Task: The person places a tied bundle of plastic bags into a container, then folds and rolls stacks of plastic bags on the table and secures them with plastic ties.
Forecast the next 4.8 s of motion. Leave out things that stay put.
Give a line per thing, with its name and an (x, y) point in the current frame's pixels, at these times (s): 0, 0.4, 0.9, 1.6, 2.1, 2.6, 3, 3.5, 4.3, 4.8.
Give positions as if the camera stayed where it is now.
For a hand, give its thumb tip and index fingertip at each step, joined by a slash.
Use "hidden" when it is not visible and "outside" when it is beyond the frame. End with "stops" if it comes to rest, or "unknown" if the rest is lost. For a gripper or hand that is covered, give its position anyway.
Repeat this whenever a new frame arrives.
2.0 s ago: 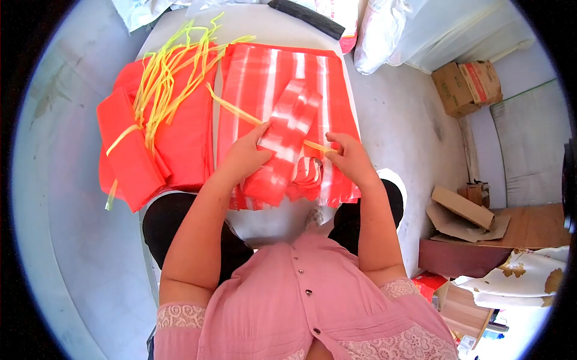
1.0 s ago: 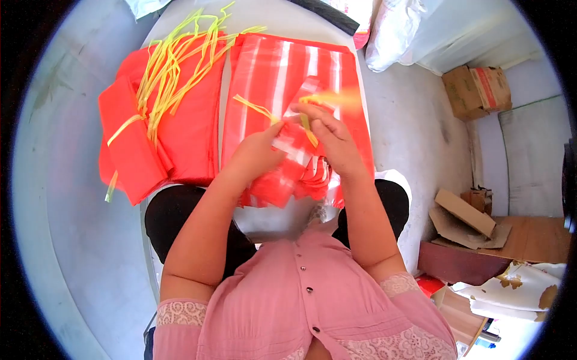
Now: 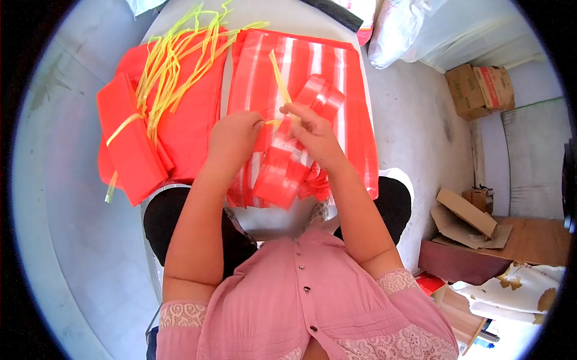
yellow plastic tie: (279, 120) (250, 105) (293, 114) (300, 130) (296, 127) (286, 125) (293, 115) (302, 120) (296, 121) (292, 129)
left hand: (256, 123)/(254, 123) (278, 134)/(282, 122) (288, 121)/(284, 111) (294, 120)/(290, 119) (272, 120)/(263, 121) (268, 117)/(261, 116) (297, 134)/(296, 134) (291, 128)/(298, 120) (293, 126)/(290, 130) (291, 118)/(287, 127)
right hand: (289, 126)/(284, 108) (274, 135)/(271, 122) (291, 119)/(286, 116) (300, 133)/(301, 129) (321, 131)/(321, 131) (301, 119)/(298, 132) (289, 131)/(289, 124) (297, 127)/(294, 122) (304, 128)/(297, 117) (300, 136)/(297, 129)

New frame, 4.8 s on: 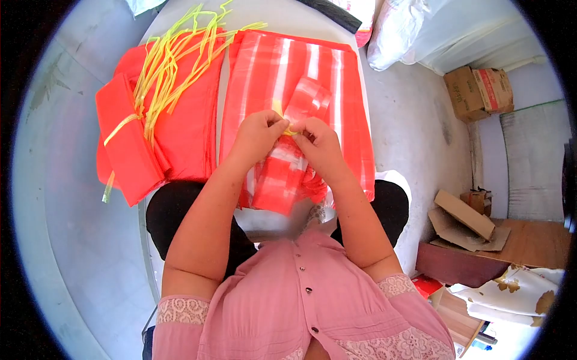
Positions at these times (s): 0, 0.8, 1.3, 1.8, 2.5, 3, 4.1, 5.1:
folded bundle of red and white striped plastic bags: (289, 147) (292, 149) (287, 151) (334, 167) (426, 211) (395, 215) (386, 220) (386, 217)
yellow plastic tie: (288, 131) (291, 136) (288, 135) (329, 147) (425, 201) (391, 212) (381, 220) (379, 219)
left hand: (286, 120)/(283, 129) (282, 132)/(277, 131) (283, 143)/(285, 137) (327, 186)/(315, 154) (325, 151)/(335, 119) (303, 141)/(306, 117) stops
right hand: (295, 138)/(293, 131) (312, 140)/(321, 116) (306, 145)/(314, 122) (338, 160)/(341, 138) (430, 215)/(437, 200) (394, 220)/(403, 208) (366, 223)/(368, 213) (366, 191)/(372, 180)

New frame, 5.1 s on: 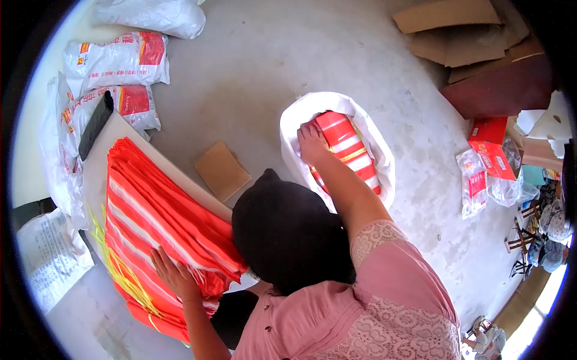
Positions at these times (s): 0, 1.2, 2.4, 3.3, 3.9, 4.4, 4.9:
left hand: (175, 260)/(159, 246) (174, 258)/(159, 246) (175, 258)/(159, 247) (176, 261)/(158, 249) (179, 290)/(161, 284) stops
right hand: (303, 148)/(298, 129) (340, 206)/(337, 202) (359, 216)/(354, 212) (354, 217)/(351, 207) (224, 248)/(216, 229) (197, 271)/(178, 260) (192, 271)/(177, 250)

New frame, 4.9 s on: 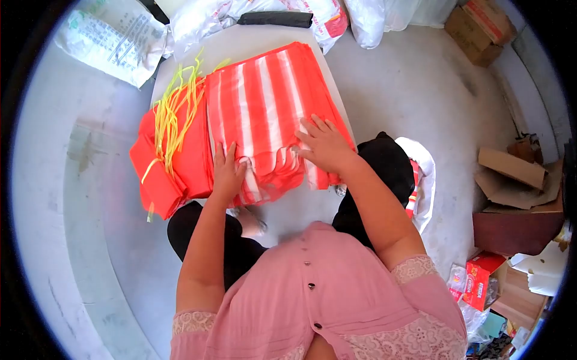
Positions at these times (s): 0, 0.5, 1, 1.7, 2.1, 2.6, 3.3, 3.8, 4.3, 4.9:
left hand: (242, 162)/(234, 143) (232, 129)/(226, 111) (237, 124)/(228, 106) (240, 128)/(241, 115) (250, 155)/(255, 145) (254, 145)/(253, 140) (201, 129)/(206, 125) (216, 156)/(205, 143) (223, 157)/(228, 147) (227, 147)/(234, 144)
right hand: (299, 152)/(299, 132) (273, 125)/(267, 102) (284, 113)/(278, 94) (278, 136)/(270, 133) (275, 151)/(272, 148) (261, 139)/(259, 133) (265, 123)/(264, 121) (267, 146)/(262, 138) (245, 175)/(233, 157) (241, 153)/(230, 144)

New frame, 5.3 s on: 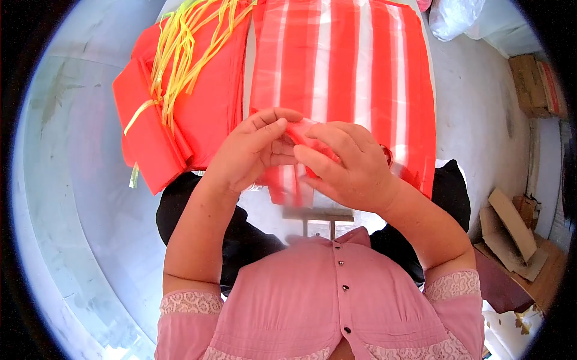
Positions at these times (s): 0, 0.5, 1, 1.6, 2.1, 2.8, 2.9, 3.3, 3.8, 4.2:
sheaf of red and white striped plastic bags: (339, 76) (340, 73) (341, 72) (341, 76) (343, 78) (357, 75) (353, 75) (352, 77) (350, 68) (347, 68)
left hand: (280, 116)/(297, 116) (281, 129)/(275, 115) (286, 110)/(283, 101) (316, 136)/(332, 126) (326, 137)/(328, 125) (328, 116)/(328, 112) (328, 117)/(328, 111) (315, 142)/(338, 133) (319, 145)/(339, 138) (315, 146)/(338, 138)
right hand: (315, 164)/(304, 149) (346, 125)/(340, 106) (351, 119)/(348, 110) (363, 154)/(351, 150) (359, 135)/(360, 133) (433, 114)/(425, 92) (431, 122)/(422, 93) (455, 164)/(410, 151) (397, 118)/(372, 97) (380, 98)/(355, 81)

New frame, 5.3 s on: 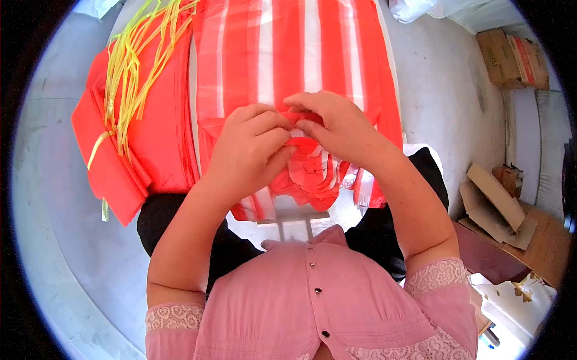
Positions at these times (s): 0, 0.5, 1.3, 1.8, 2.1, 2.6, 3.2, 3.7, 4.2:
sheaf of red and white striped plastic bags: (290, 67) (289, 67) (287, 67) (288, 60) (289, 71) (286, 74) (288, 71) (288, 67) (308, 103)
left hand: (288, 150)/(286, 136) (283, 132)/(276, 125) (271, 138)/(282, 113) (241, 131)/(249, 110) (245, 134)/(238, 126) (234, 115)/(231, 113) (223, 136)/(221, 115) (220, 142)/(229, 107) (221, 133)/(220, 130)
right hand: (299, 122)/(290, 104) (310, 148)/(304, 134) (312, 135)/(299, 117) (326, 125)/(312, 111) (337, 112)/(344, 112) (365, 101)/(361, 82) (363, 113)/(360, 95) (378, 110)/(361, 90) (395, 102)/(392, 104)

